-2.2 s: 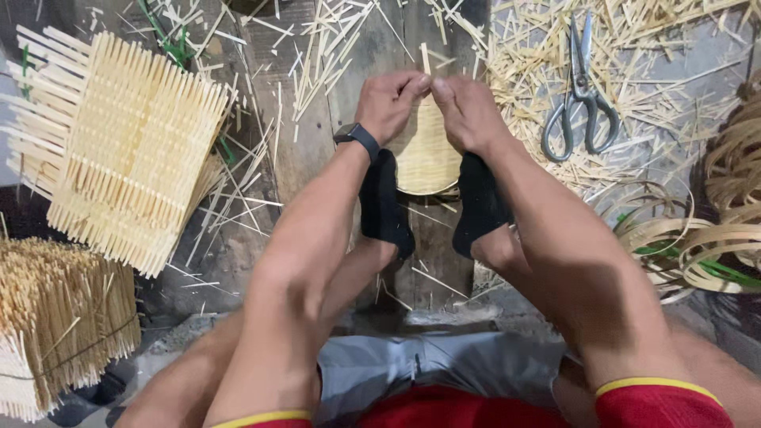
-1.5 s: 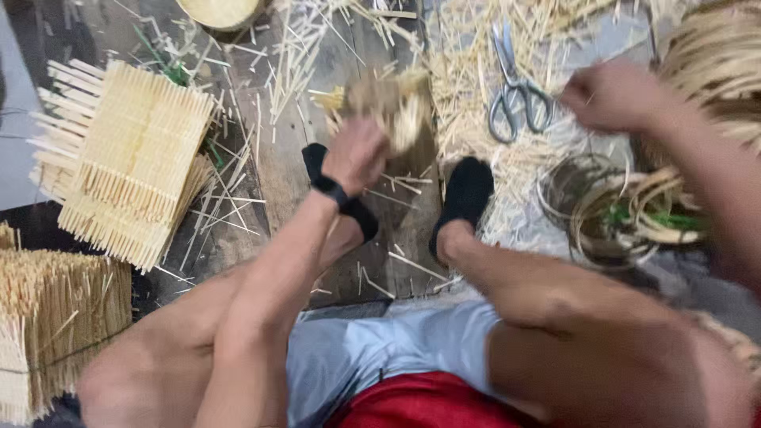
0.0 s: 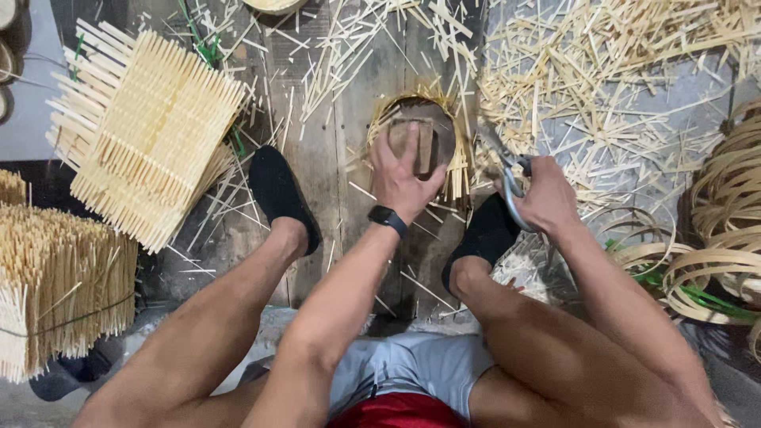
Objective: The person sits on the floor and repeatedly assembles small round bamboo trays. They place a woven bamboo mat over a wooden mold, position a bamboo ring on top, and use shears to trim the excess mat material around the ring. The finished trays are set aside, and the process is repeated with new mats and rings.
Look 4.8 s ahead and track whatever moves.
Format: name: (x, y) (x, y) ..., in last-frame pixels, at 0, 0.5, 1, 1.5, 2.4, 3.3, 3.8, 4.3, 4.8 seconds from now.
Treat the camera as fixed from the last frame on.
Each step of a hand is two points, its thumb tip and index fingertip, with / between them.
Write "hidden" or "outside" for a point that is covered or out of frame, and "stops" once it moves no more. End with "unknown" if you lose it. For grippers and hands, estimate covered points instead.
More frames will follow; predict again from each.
metal shears: (511, 170) (494, 133) (488, 126) (492, 126) (499, 128) (503, 123) (496, 126) (583, 105) (584, 106)
round wooden mold: (419, 140) (436, 147) (430, 146) (434, 137) (428, 134) (430, 142) (433, 143) (443, 146) (440, 156)
round woven bamboo tray: (419, 143) (433, 149) (431, 146) (429, 136) (426, 134) (427, 139) (430, 142) (440, 145) (438, 155)
left hand: (437, 169)/(414, 122) (440, 176)/(440, 128) (420, 174)/(449, 133) (451, 156)/(406, 110) (443, 161)/(413, 110) (452, 178)/(441, 118) (427, 186)/(453, 143) (431, 141)/(412, 117) (424, 111)/(420, 109)
right hand: (495, 180)/(526, 169) (506, 153)/(534, 137) (506, 145)/(528, 129) (512, 144)/(530, 127) (514, 143)/(535, 140) (518, 136)/(541, 127) (514, 144)/(536, 121) (562, 128)/(584, 126) (471, 136)/(474, 137)

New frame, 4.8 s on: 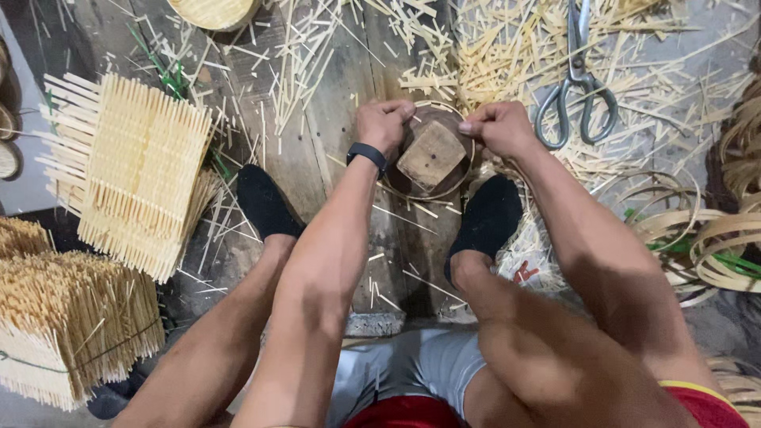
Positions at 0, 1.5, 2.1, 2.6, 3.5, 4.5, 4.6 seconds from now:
round wooden mold: (430, 152) (450, 155) (492, 154) (515, 152) (551, 162) (421, 146) (422, 148)
round woven bamboo tray: (428, 151) (433, 142) (376, 162) (388, 166) outside outside outside
left hand: (410, 104)/(406, 102) (410, 178)/(405, 159) (323, 145)/(338, 145) (358, 193)/(359, 160) (247, 14)/outside (219, 165)/(199, 156) (185, 150)/(177, 142)
right hand: (463, 123)/(467, 123) (477, 152)/(471, 149) (519, 166)/(509, 130) (539, 157)/(542, 137) (574, 169)/(581, 148) (473, 150)/(467, 161) (480, 150)/(471, 160)

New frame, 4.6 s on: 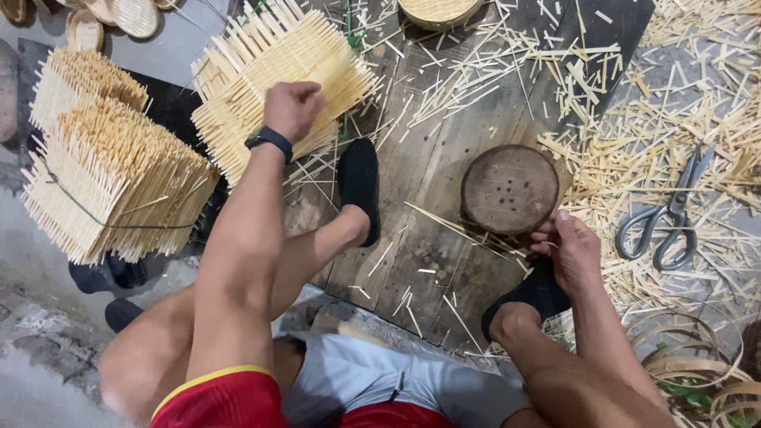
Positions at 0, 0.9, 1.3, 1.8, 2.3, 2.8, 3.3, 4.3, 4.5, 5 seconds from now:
woven bamboo mat: (285, 86) (495, 191) (498, 181) (507, 185) stops
thin bamboo ring: hidden hidden hidden (730, 327) (682, 317) (560, 328) (558, 191) (506, 188) (504, 185) (506, 191)
left hand: (325, 94)/(319, 85) (450, 179)/(443, 168) (443, 160)/(426, 136) (523, 175)/(528, 149) (645, 252)/(657, 234) (576, 155)/(546, 225) (487, 109)/(499, 130) (461, 171)/(459, 157) (460, 171)/(453, 161) (462, 171)/(454, 164)
right hand: (564, 213)/(548, 219) (541, 205)/(547, 195) (642, 245)/(667, 242) (760, 296)/outside (722, 323)/outside (548, 245)/(568, 243) (703, 196)/(642, 197) (559, 195)/(569, 185) stops

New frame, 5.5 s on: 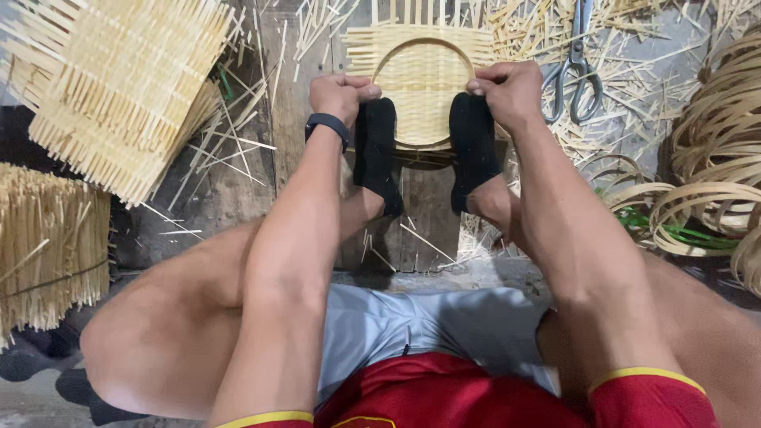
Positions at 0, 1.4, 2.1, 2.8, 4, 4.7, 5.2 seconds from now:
metal shears: (575, 62) (575, 62) (585, 62) (579, 94) (502, 80) (525, 73) (502, 69)
round wooden mold: hidden hidden (435, 90) (442, 78) (447, 75) (446, 68) (455, 75)
woven bamboo mat: (422, 88) (425, 87) (440, 93) (444, 83) (445, 73) (444, 65) (451, 72)
left hand: (375, 90)/(365, 83) (417, 26)/(414, 34) (414, 136)/(426, 110) (443, 110)/(466, 37) (443, 106)/(449, 39) (468, 98)/(427, 35) (463, 107)/(450, 40)
right hand: (473, 83)/(476, 76) outside/(437, 38) (553, 105)/(586, 87) (559, 106)/(563, 97) (508, 104)/(535, 89) (528, 92)/(556, 86) (515, 98)/(542, 78)

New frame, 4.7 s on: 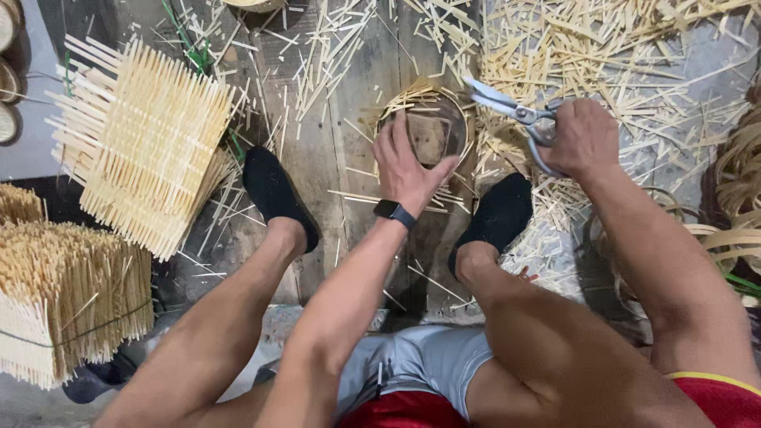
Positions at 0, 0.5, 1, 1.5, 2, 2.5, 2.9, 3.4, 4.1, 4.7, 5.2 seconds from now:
metal shears: (526, 115) (498, 115) (500, 113) (506, 114) (503, 113) (499, 103) (494, 108) (501, 113) (566, 79) stops
round wooden mold: (428, 134) (440, 138) (431, 131) (434, 136) (424, 131) (434, 129) (431, 129) (435, 134) (436, 154) (437, 143) (434, 129)
woven bamboo mat: (426, 131) (435, 134) (428, 129) (430, 134) (421, 129) (432, 127) (430, 129) (432, 134) (437, 151) (437, 143) (434, 129)
left hand: (452, 163)/(402, 109) (451, 169)/(426, 110) (446, 168)/(435, 108) (430, 170)/(424, 116) (451, 165)/(432, 109) (446, 161)/(414, 94) (452, 163)/(431, 93) (435, 179)/(456, 117) (434, 105)/(429, 99) (401, 140)/(395, 138) (414, 164)/(421, 168)
right hand: (531, 135)/(563, 124) (516, 142)/(545, 119) (516, 135)/(542, 121) (527, 126)/(547, 115) (518, 131)/(549, 109) (517, 126)/(546, 109) (511, 135)/(546, 112) (505, 134)/(541, 127) (471, 136)/(476, 140) (480, 149)/(481, 152) (462, 158)/(465, 165)

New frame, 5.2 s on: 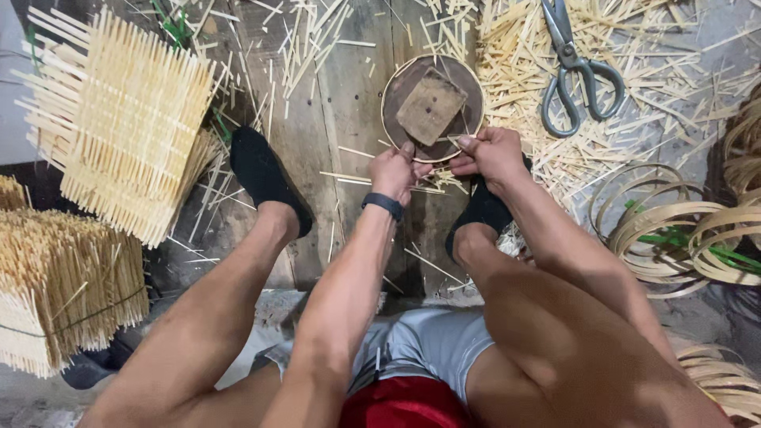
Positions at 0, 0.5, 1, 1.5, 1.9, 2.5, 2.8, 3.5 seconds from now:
round wooden mold: (432, 107) (455, 112) (556, 97) (594, 116) (591, 111) (592, 91) (451, 86) (428, 90)
woven bamboo mat: (432, 107) (429, 99) (397, 110) (394, 47) outside outside stops
left hand: (411, 144)/(418, 149) (419, 116)/(411, 94) (347, 75)/(352, 89) (389, 117)/(402, 90) outside outside (390, 86)/(403, 93) (162, 106)/(155, 102)
right hand: (461, 137)/(464, 145) (435, 142)/(478, 97) (560, 115)/(583, 84) (573, 123)/(640, 94) (567, 126)/(642, 89) (578, 101)/(633, 57) (483, 78)/(465, 77) (493, 118)/(484, 128)

